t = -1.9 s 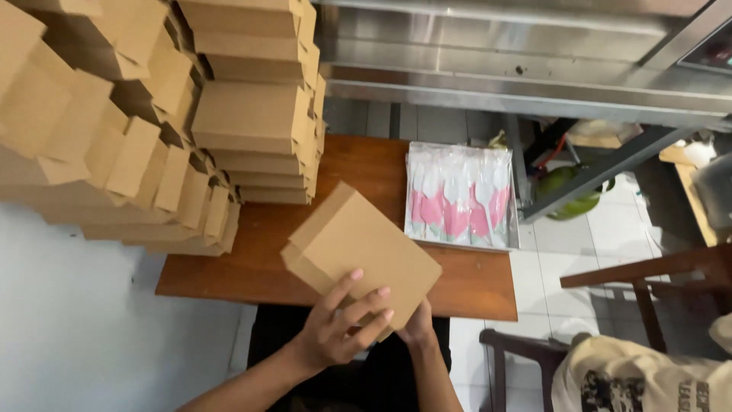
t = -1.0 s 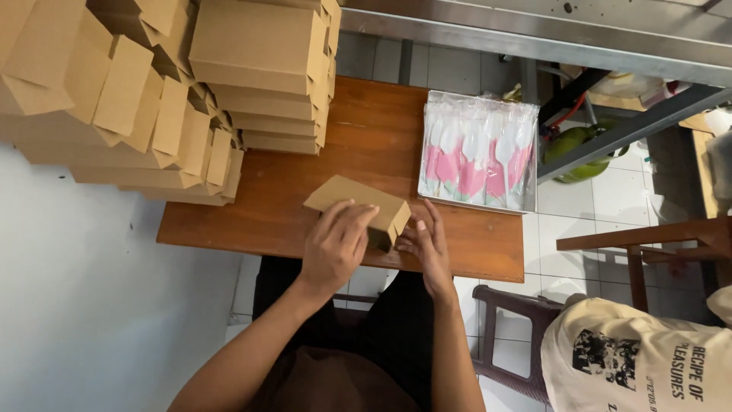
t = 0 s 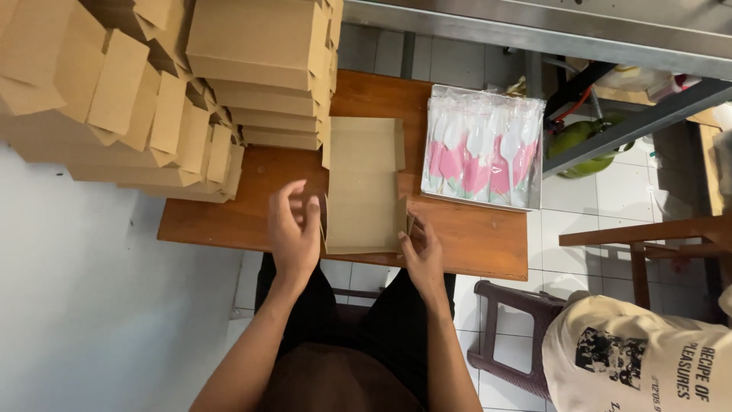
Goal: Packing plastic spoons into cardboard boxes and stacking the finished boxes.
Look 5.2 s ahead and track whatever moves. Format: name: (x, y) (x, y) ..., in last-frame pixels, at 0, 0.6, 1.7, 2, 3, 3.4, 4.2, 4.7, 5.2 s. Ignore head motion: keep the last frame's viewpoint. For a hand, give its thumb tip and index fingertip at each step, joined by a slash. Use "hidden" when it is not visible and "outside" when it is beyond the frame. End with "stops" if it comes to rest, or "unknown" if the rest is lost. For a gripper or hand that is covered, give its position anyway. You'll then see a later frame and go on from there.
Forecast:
brown cardboard box: (364, 189) (361, 184) (363, 178) (367, 182) (369, 203) (369, 188) (373, 185) stops
left hand: (313, 201)/(303, 184) (331, 210)/(316, 188) (333, 201)/(324, 174) (341, 197)/(331, 178) (336, 175)/(327, 177) (335, 179)/(337, 191) (337, 179)/(345, 190) (341, 181)/(344, 195) (341, 178)/(345, 188)
right hand: (396, 230)/(406, 206) (396, 225)/(408, 208) (389, 206)/(405, 192) (391, 208)/(404, 196) (409, 213)/(415, 195) (423, 215)/(425, 194) (408, 220)/(412, 200) (442, 210)/(433, 201) (504, 183)/(514, 172)

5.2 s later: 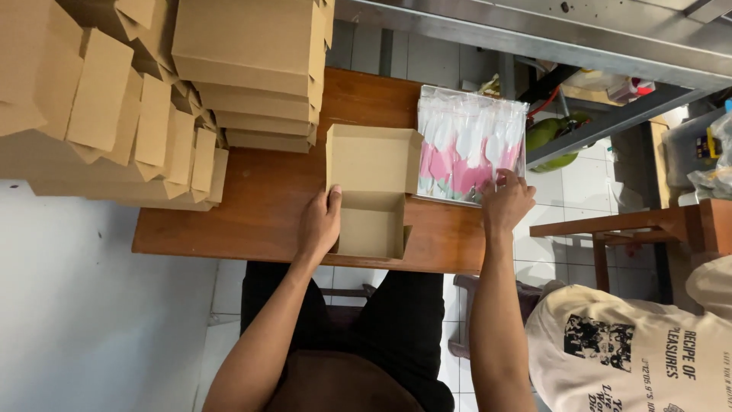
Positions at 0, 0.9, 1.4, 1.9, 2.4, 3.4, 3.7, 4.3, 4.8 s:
brown cardboard box: (371, 192) (368, 195) (370, 194) (369, 194) (374, 196) (373, 210) (374, 210) (366, 235) (354, 235)
wrapped plastic spoon with pink napkin: (507, 158) (393, 206) (354, 213) (364, 231) (364, 231) (364, 231) (364, 231) hidden hidden
left hand: (338, 189)/(339, 197) (337, 193)/(338, 199) (333, 191)/(339, 209) (331, 192)/(339, 213) (339, 194)/(340, 210) (334, 219)/(330, 189) (331, 216)/(331, 187) (348, 230)/(337, 188) (291, 213)/(317, 201)
right hand: (489, 185)/(498, 175) (398, 224)/(407, 211) (384, 235)/(375, 236) (404, 235)/(408, 222) (404, 234)/(416, 212) (405, 233)/(424, 203) (407, 233)/(428, 202) (404, 228)/(404, 216) (403, 234)/(400, 216)

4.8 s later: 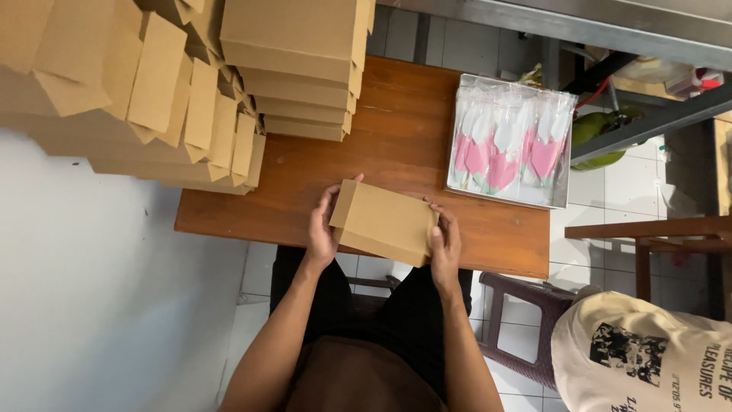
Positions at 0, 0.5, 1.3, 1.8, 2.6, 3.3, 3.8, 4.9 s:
brown cardboard box: (384, 222) (386, 223) (395, 204) (396, 200) (381, 199) outside outside outside
left hand: (325, 196)/(350, 185) (356, 244)/(342, 185) (374, 227)/(366, 191) (393, 251)/(380, 193) (397, 253)/(370, 198) (374, 73)/(292, 9) (370, 51)/outside (366, 201)/(354, 172)
right hand: (435, 224)/(432, 206) (420, 228)/(433, 207) (408, 243)/(433, 210) (403, 241)/(433, 212) (464, 241)/(462, 203) (439, 231)/(434, 218) (439, 229)/(430, 220) (432, 214)/(424, 207)

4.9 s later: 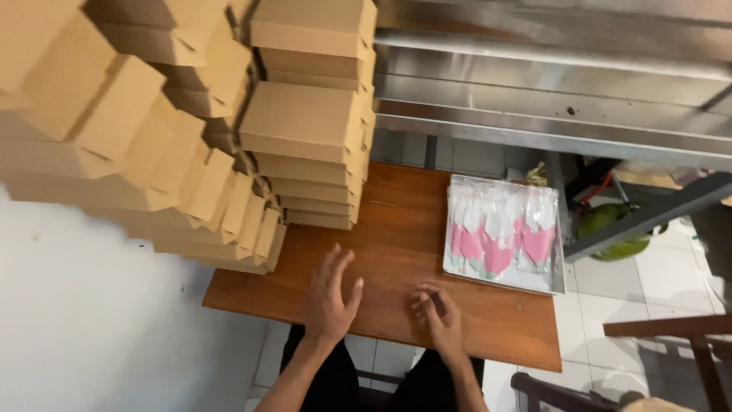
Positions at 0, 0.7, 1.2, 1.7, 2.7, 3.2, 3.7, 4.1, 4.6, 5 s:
brown cardboard box: (311, 27) (308, 22) (352, 13) (412, 285) (393, 306) (395, 277) (389, 270) (388, 269) (393, 270) (395, 288)
left hand: (360, 277)/(350, 252) (336, 297)/(341, 282) (332, 299)/(338, 284) (336, 303)/(341, 291) (363, 304)/(365, 259) (363, 271)/(361, 256) (361, 260)/(348, 284) (360, 265)/(358, 253) (395, 283)/(401, 272) (401, 283)/(398, 284)
right hand: (425, 292)/(418, 286) (331, 73)/outside (382, 60)/outside (423, 326)/(458, 289) (405, 338)/(432, 273) (404, 339)/(447, 278) (395, 331)/(433, 273) (393, 329)/(434, 273) (395, 332)/(435, 277) (399, 334)/(438, 276)

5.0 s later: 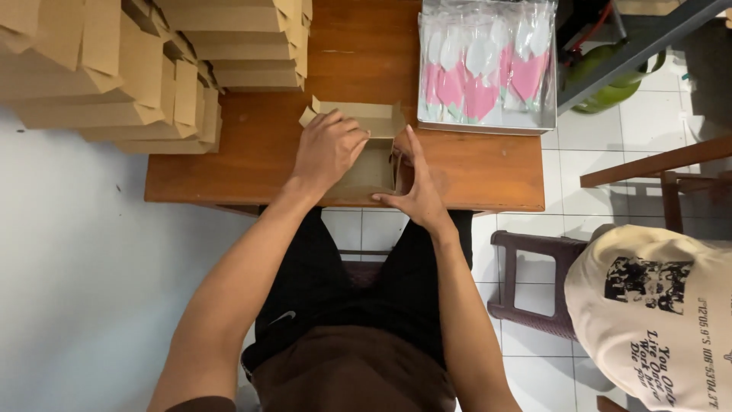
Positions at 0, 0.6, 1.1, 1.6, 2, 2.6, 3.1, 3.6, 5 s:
brown cardboard box: (360, 149) (358, 138) (352, 134) (357, 116) (356, 121) (354, 117) (350, 117) (347, 117) (340, 113)
wrapped plastic spoon with pink napkin: hidden hidden hidden hidden hidden (483, 71) (491, 72) (488, 63) (328, 147)
left hand: (366, 140)/(363, 143) (340, 118)/(340, 107) (322, 138)/(304, 127) (322, 125)/(324, 120) (321, 131)/(325, 129) (322, 129)/(322, 126) (318, 129)/(321, 129) (314, 128)/(317, 128) (308, 128)/(308, 125)
right hand: (370, 198)/(409, 124) (372, 193)/(410, 122) (371, 196)/(396, 128) (369, 178)/(399, 124) (421, 149)/(434, 129) (476, 108)/(488, 101) (494, 101)/(501, 86) (469, 93)/(477, 84) (423, 153)/(428, 179)

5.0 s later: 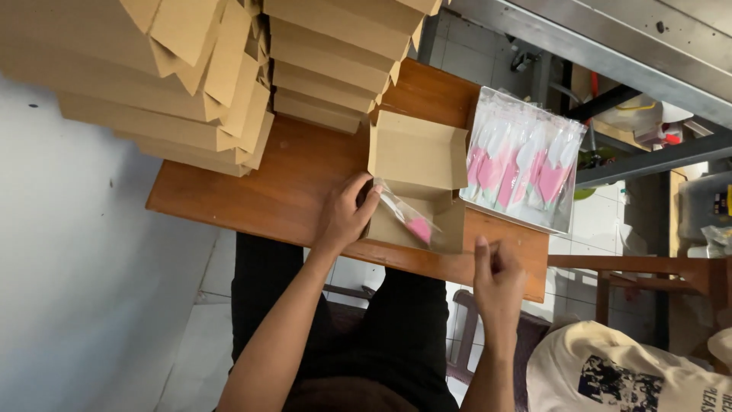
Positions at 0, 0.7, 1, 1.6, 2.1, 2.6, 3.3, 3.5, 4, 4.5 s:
brown cardboard box: (416, 183) (414, 186) (413, 186) (416, 186) (422, 191) (420, 202) (421, 187) stops
right hand: (483, 241)/(481, 265) (454, 232)/(476, 201) (443, 228)/(434, 224) (425, 235)/(437, 226) (442, 231)/(442, 234) (446, 233)/(448, 228) (436, 243)/(413, 225) (433, 243)/(408, 227) (417, 238)/(413, 244) (448, 229)/(458, 209)

